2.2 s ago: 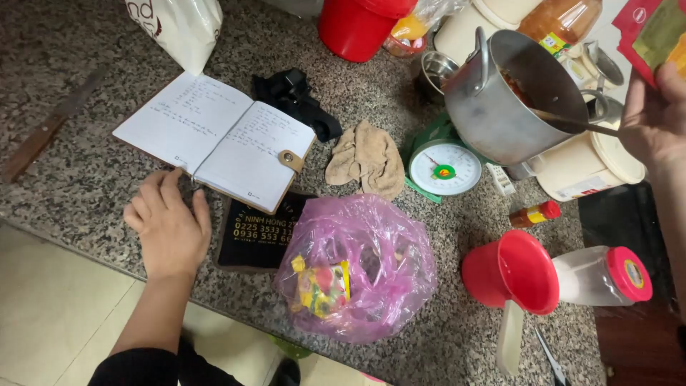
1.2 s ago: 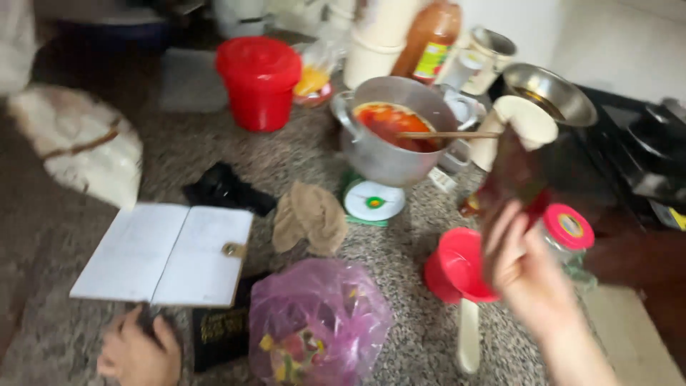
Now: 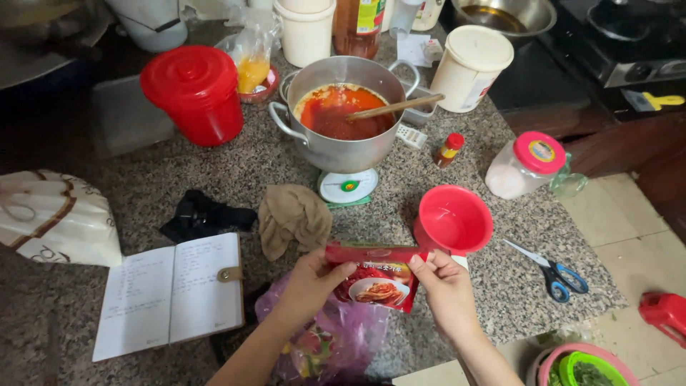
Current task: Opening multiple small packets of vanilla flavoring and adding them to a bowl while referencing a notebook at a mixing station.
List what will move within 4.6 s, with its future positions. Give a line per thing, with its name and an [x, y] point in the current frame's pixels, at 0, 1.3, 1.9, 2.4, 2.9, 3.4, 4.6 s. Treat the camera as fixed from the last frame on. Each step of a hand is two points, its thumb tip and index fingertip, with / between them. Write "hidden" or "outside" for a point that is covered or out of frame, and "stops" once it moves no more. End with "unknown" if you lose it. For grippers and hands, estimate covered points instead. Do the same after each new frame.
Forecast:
red seasoning packet: [376, 279] [377, 303] [363, 316] [361, 321] [351, 319] [347, 324] [344, 318]
left hand: [354, 265]/[355, 257] [365, 280]/[365, 260] [346, 280]/[357, 273] [335, 290]/[356, 288] [336, 289]/[346, 279] [340, 304]/[342, 295] [321, 329]/[325, 316]
right hand: [411, 257]/[407, 267] [421, 261]/[401, 257] [397, 288]/[387, 265] [391, 293]/[380, 292] [380, 304]/[370, 274] [365, 321]/[356, 312] [349, 335]/[337, 295]

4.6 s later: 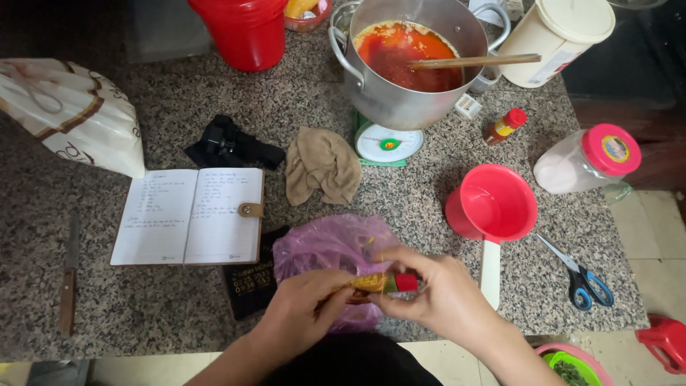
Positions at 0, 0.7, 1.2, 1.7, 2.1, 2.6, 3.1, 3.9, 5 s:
red seasoning packet: [375, 287] [360, 293] [336, 279] [326, 263] [354, 291] [359, 297] [372, 261] hidden [371, 264]
yellow seasoning packet: hidden hidden hidden hidden hidden hidden [324, 288] [324, 307] [320, 301]
purple plastic bag: [334, 263] [334, 263] [334, 263] [334, 263] [334, 263] [334, 263] [334, 266] [334, 280] [346, 265]
left hand: [350, 293]/[356, 281] [343, 296]/[349, 289] [328, 260]/[332, 276] [320, 246]/[327, 257] [340, 281]/[348, 280] [334, 292]/[342, 283] [321, 306]/[334, 280] [306, 300]/[306, 289] [314, 309]/[313, 281]
right hand: [376, 304]/[372, 262] [365, 301]/[363, 299] [355, 283]/[360, 277] [376, 242]/[374, 216] [362, 259]/[361, 256] [372, 262]/[370, 258] [386, 256]/[388, 247] [346, 277]/[339, 270] [328, 300]/[323, 288]

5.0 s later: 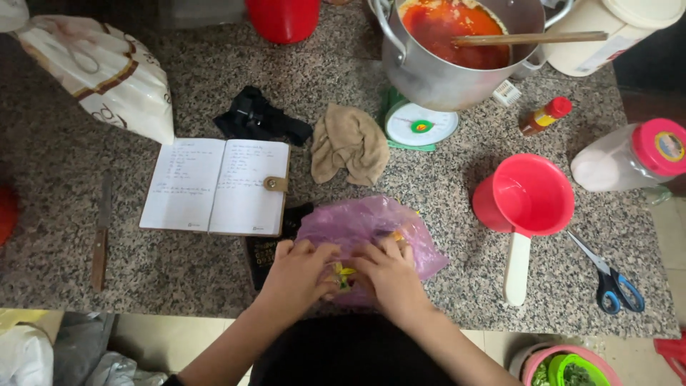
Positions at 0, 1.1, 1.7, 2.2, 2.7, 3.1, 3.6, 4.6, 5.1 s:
yellow seasoning packet: [343, 277] [422, 277] [540, 317] [638, 287] [667, 301] [665, 290] [642, 315] [516, 303] [503, 297]
scissors with blue and black handles: [608, 274] [608, 274] [605, 277] [597, 289] [566, 288] stops
left hand: [334, 285]/[335, 257] [443, 255]/[444, 232] [571, 294]/[552, 286] outside/[665, 263] outside/[683, 279] [666, 301]/[679, 282] [624, 311]/[633, 307] [513, 302]/[520, 291] [496, 285]/[509, 288]
right hand: [349, 277]/[344, 265] [440, 266]/[441, 259] [607, 296]/[612, 281] [578, 299]/[593, 301] [559, 305]/[565, 300] outside [669, 319]/[685, 314] [540, 312]/[542, 306] [519, 300]/[522, 289]

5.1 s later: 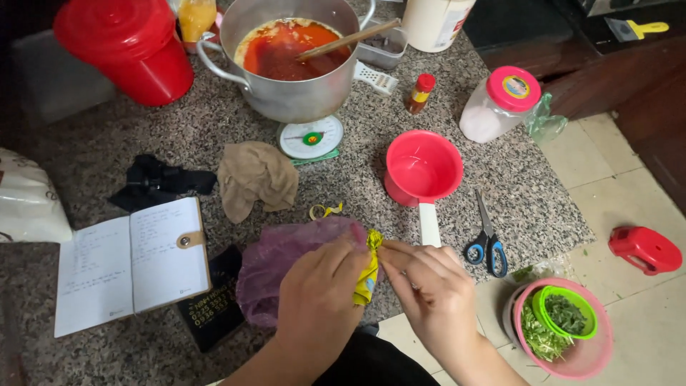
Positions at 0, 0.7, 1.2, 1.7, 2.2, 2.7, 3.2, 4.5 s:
yellow seasoning packet: [367, 270] [363, 300] [358, 295] [321, 271] [332, 275] [343, 281] [348, 278] [331, 267]
left hand: [359, 262]/[367, 260] [355, 293]/[359, 300] [346, 292]/[351, 290] [337, 279]/[331, 259] [338, 272]/[333, 268] [333, 269]/[337, 274] [332, 280]/[341, 268] [333, 286]/[330, 258]
right hand: [382, 267]/[380, 257] [374, 287]/[378, 293] [382, 295]/[387, 302] [364, 274]/[356, 265] [352, 272]/[348, 263] [352, 274]/[355, 271] [379, 287]/[372, 290] [414, 271]/[410, 279]

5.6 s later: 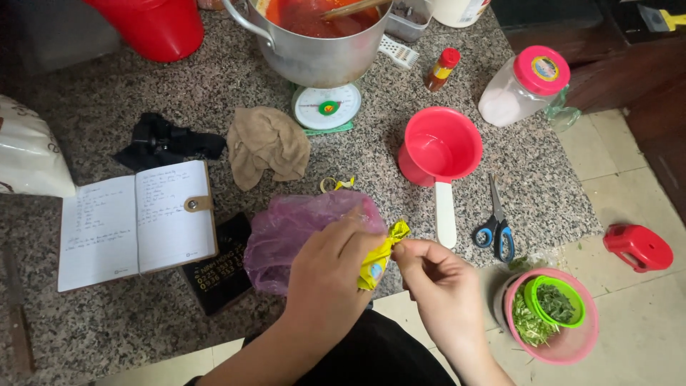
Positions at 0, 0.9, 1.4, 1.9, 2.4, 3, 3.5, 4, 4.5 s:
yellow seasoning packet: [378, 257] [428, 279] [421, 304] [400, 281] [415, 284] [415, 306] [414, 308] [413, 275] [418, 287]
left hand: [380, 261]/[384, 236] [431, 277]/[437, 265] [444, 268]/[443, 267] [415, 249]/[415, 242] [422, 257]/[408, 231] [430, 267]/[429, 268] [436, 299]/[435, 287] [426, 283]/[420, 266] [427, 279]/[425, 272]
right hand: [401, 251]/[393, 250] [445, 274]/[447, 277] [465, 270]/[460, 266] [511, 279]/[504, 297] [444, 263]/[436, 250] [444, 264]/[439, 259] [506, 258]/[496, 267] [430, 295]/[425, 255] [431, 285]/[423, 289]

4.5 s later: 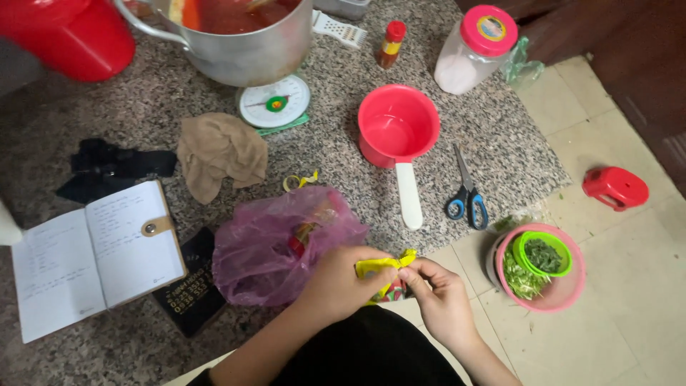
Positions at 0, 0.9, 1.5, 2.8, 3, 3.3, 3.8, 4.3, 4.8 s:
yellow seasoning packet: [387, 277] [423, 301] [421, 293] [422, 275] stops
scissors with blue and black handles: [466, 190] [466, 190] [466, 190] [501, 258] [510, 298] [506, 299] stops
left hand: [392, 269]/[392, 260] [425, 290]/[424, 291] [424, 282]/[425, 282] [416, 247]/[416, 252] [417, 246]/[416, 251] [418, 250]/[418, 253] [418, 252]/[418, 253] [423, 255]/[421, 255] [423, 255]/[422, 255]
right hand: [401, 271]/[394, 276] [429, 294]/[421, 299] [426, 285]/[418, 283] [499, 289]/[510, 257] [523, 335]/[519, 296] [517, 341]/[516, 298] [529, 344]/[514, 297] [529, 344]/[515, 295] [536, 343]/[513, 293]

